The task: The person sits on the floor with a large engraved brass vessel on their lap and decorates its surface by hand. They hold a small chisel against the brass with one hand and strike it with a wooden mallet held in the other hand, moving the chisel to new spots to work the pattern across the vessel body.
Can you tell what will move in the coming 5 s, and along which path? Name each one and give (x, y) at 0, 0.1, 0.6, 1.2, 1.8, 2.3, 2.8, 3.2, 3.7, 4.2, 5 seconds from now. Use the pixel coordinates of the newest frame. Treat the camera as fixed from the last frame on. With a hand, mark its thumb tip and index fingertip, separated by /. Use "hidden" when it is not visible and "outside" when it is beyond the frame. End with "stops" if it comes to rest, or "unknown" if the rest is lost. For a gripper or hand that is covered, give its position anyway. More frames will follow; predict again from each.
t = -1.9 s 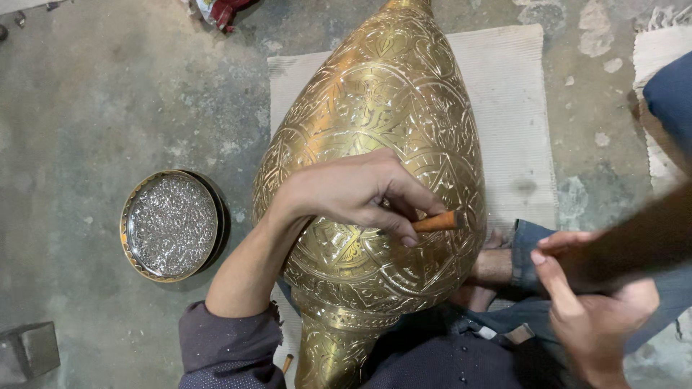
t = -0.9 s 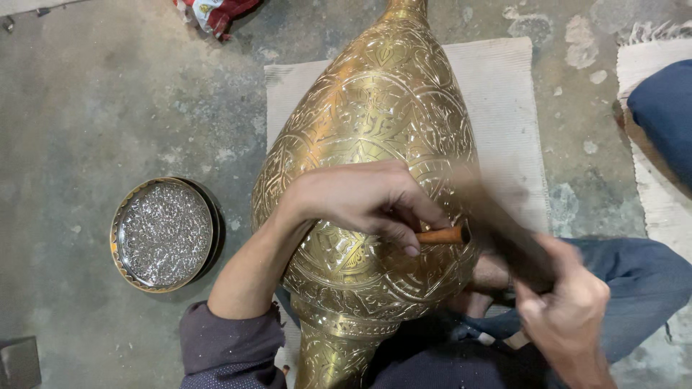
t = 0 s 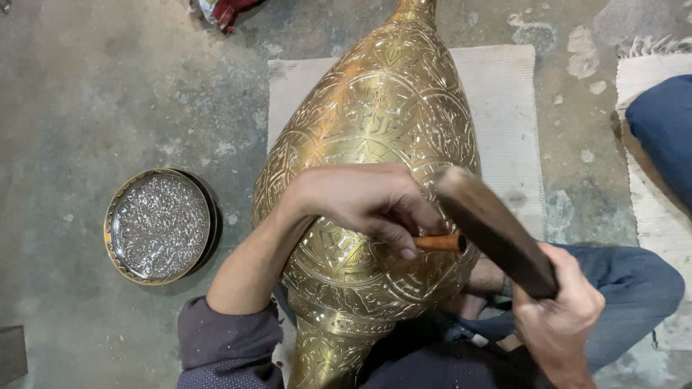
small orange-handled chisel: (436, 243) (435, 244) (434, 247) (321, 176) (247, 171) (252, 180) hidden hidden hidden hidden (248, 208)
flat wooden mallet stick: (497, 231) (613, 281) (607, 264) (547, 231) (508, 249) (499, 217) (507, 217) (507, 217) (507, 217) (499, 208) (518, 267)
left hand: (414, 259)/(444, 248) (416, 264)/(452, 251) (411, 263)/(442, 252) (360, 198)/(365, 195) (257, 159)/(263, 157) (259, 172)/(268, 169) (325, 163)/(337, 162) (304, 177)/(317, 175) (269, 170)/(285, 169) (253, 158)/(264, 156) (260, 203)/(257, 198)
right hand: (514, 265)/(530, 249) (526, 267)/(560, 256) (513, 266)/(529, 258) (527, 274)/(554, 255) (509, 279)/(528, 251) (495, 248)/(508, 211) (505, 180)/(505, 164) (517, 175)/(489, 161) (475, 181)/(448, 172) (458, 205)/(482, 186) (478, 234)/(473, 217)

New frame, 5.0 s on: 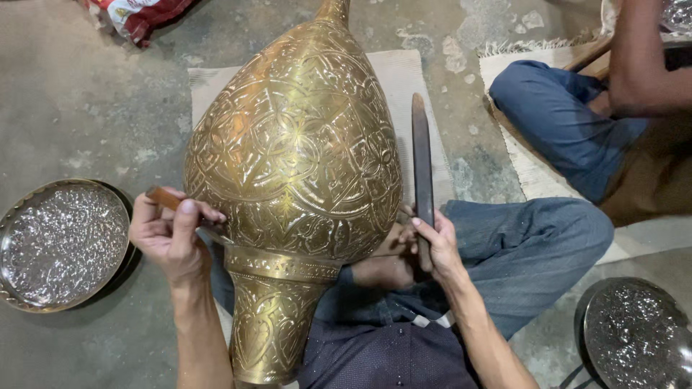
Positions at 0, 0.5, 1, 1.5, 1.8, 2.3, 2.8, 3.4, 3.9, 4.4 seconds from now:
small orange-handled chisel: (173, 202) (195, 194) (182, 193) (295, 153) (365, 142) (366, 165) (355, 171) (357, 181) (358, 176) (364, 176)
flat wooden mallet stick: (423, 178) (420, 182) (435, 184) (456, 174) (426, 187) (415, 205) (493, 169) (466, 145) (498, 100) (497, 96)
left hand: (186, 194)/(183, 192) (208, 186)/(201, 184) (200, 194)/(189, 184) (313, 176)/(306, 144) (374, 172)/(367, 148) (364, 193)/(379, 153) (353, 196)/(371, 162) (352, 205)/(367, 176) (355, 200)/(369, 170) (359, 200)/(370, 173)
right hand: (406, 206)/(400, 195) (405, 198)/(399, 190) (420, 233)/(433, 208) (428, 244)/(435, 236) (409, 254)/(409, 241) (409, 260)/(421, 243) (429, 240)/(436, 239) (439, 226)/(445, 205) (438, 206)/(442, 192) (448, 198)/(453, 175)

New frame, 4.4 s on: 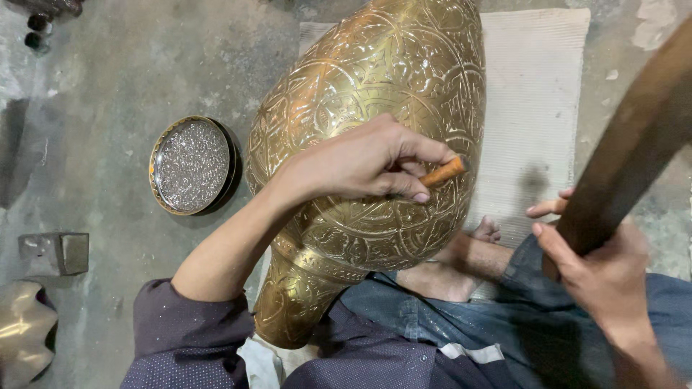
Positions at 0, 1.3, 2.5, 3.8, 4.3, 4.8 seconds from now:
small orange-handled chisel: (441, 174) (450, 172) (460, 183) (469, 189) (474, 192) (477, 193)
flat wooden mallet stick: (633, 146) (663, 136) (543, 167) (666, 169) (680, 224) outside
left hand: (426, 200)/(451, 172) (443, 202)/(470, 162) (445, 207)/(474, 177) (454, 212)/(485, 188) (454, 206)/(491, 186) (458, 207)/(497, 189)
right hand: (547, 225)/(567, 199) (596, 220)/(621, 182) (594, 233)/(586, 188) (585, 225)/(605, 202) (606, 229)/(651, 194) (597, 234)/(630, 212)

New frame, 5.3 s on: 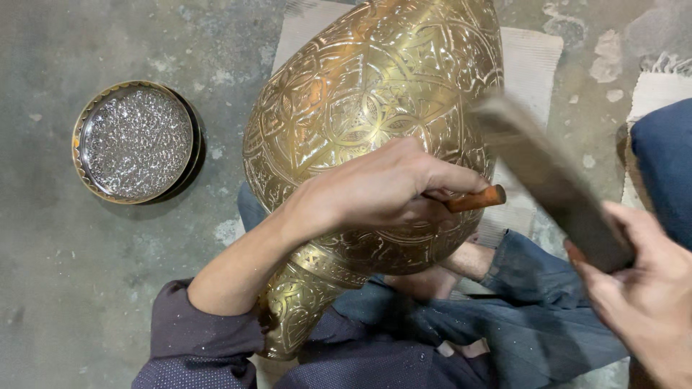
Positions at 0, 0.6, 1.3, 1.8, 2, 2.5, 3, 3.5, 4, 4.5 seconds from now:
small orange-handled chisel: (474, 200) (479, 204) (482, 212) (481, 211) (479, 213) (474, 215) (459, 213) (344, 126) (398, 125) (418, 136)
flat wooden mallet stick: (551, 182) (636, 176) (645, 192) (645, 261) (671, 206) (544, 189) (500, 202) (555, 236) (540, 235) (544, 163)
left hand: (456, 216)/(500, 197) (464, 224)/(489, 215) (463, 227)/(504, 213) (464, 230)/(502, 216) (465, 231)/(502, 218) (456, 231)/(496, 221) (437, 225)/(472, 208) (362, 149)/(355, 119) (404, 150)/(406, 102) (419, 164)/(429, 104)
right hand: (560, 244)/(579, 209) (563, 244)/(596, 227) (552, 252)/(589, 228) (580, 242)/(621, 220) (569, 251)/(591, 232) (558, 258)/(582, 231) (538, 274)/(547, 238) (498, 273)/(511, 269) (482, 285)/(489, 274) (575, 241)/(600, 222)

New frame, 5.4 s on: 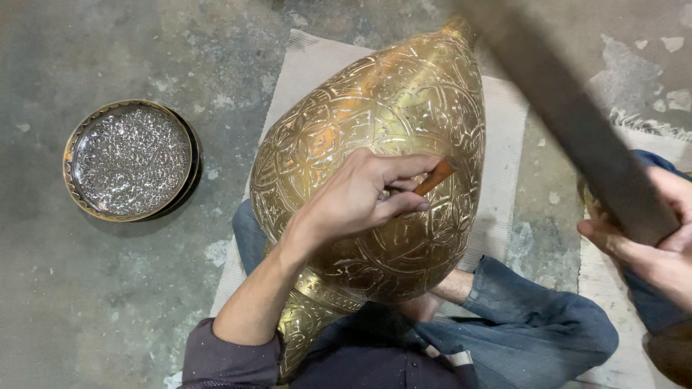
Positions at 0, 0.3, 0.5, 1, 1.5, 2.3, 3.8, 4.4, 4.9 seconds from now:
small orange-handled chisel: (434, 178) (434, 177) (435, 177) (438, 182) (435, 186) (436, 190) (433, 197) (433, 204) (432, 208)
flat wooden mallet stick: (568, 119) (590, 111) (506, 142) (490, 161) (643, 119) (603, 122) (653, 139) (594, 144) (486, 183)
left hand: (427, 205)/(445, 163) (429, 203)/(448, 159) (425, 203)/(442, 165) (426, 206)/(447, 171) (431, 208)/(452, 166) (427, 212)/(448, 178) (423, 221)/(446, 187) (422, 228)/(444, 194) (414, 227)/(448, 205)
right hand: (575, 237)/(594, 221) (591, 225)/(604, 206) (569, 242)/(578, 220) (584, 260)/(589, 241) (566, 238)/(584, 229) (580, 228)/(608, 204) (562, 259)/(582, 235) (575, 253)/(594, 229) (553, 266)/(568, 238)

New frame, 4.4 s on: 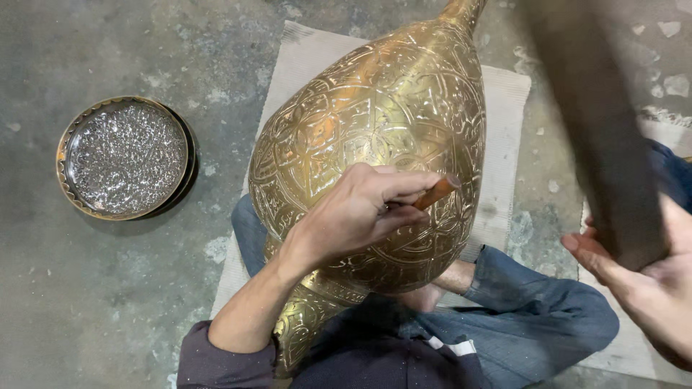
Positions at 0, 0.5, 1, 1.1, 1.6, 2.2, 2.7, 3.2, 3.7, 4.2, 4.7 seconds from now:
small orange-handled chisel: (434, 194) (432, 198) (433, 204) (429, 206) (426, 210) (410, 209) (392, 209) (391, 210) (394, 210) (395, 221) (258, 152)
flat wooden mallet stick: (595, 130) (485, 173) (615, 142) (492, 164) (594, 157) (624, 166) (452, 156) (418, 188) (570, 165) (429, 174) (527, 188)
left hand: (423, 219)/(445, 183) (415, 218)/(449, 195) (417, 224)/(441, 202) (421, 222)/(447, 201) (411, 226)/(437, 207) (399, 232)/(417, 200) (387, 232)/(401, 195) (387, 229)/(401, 197) (388, 232)/(401, 202) (385, 241)/(398, 220) (275, 170)/(264, 145)
right hand: (577, 239)/(595, 215) (555, 253)/(569, 225) (558, 255)/(581, 240) (556, 260)/(575, 242) (556, 258)/(594, 252) (550, 253)/(575, 243) (526, 269)/(544, 242) (504, 289)/(517, 258) (512, 258)/(538, 251) (511, 289)/(520, 258) (489, 265)/(505, 262)

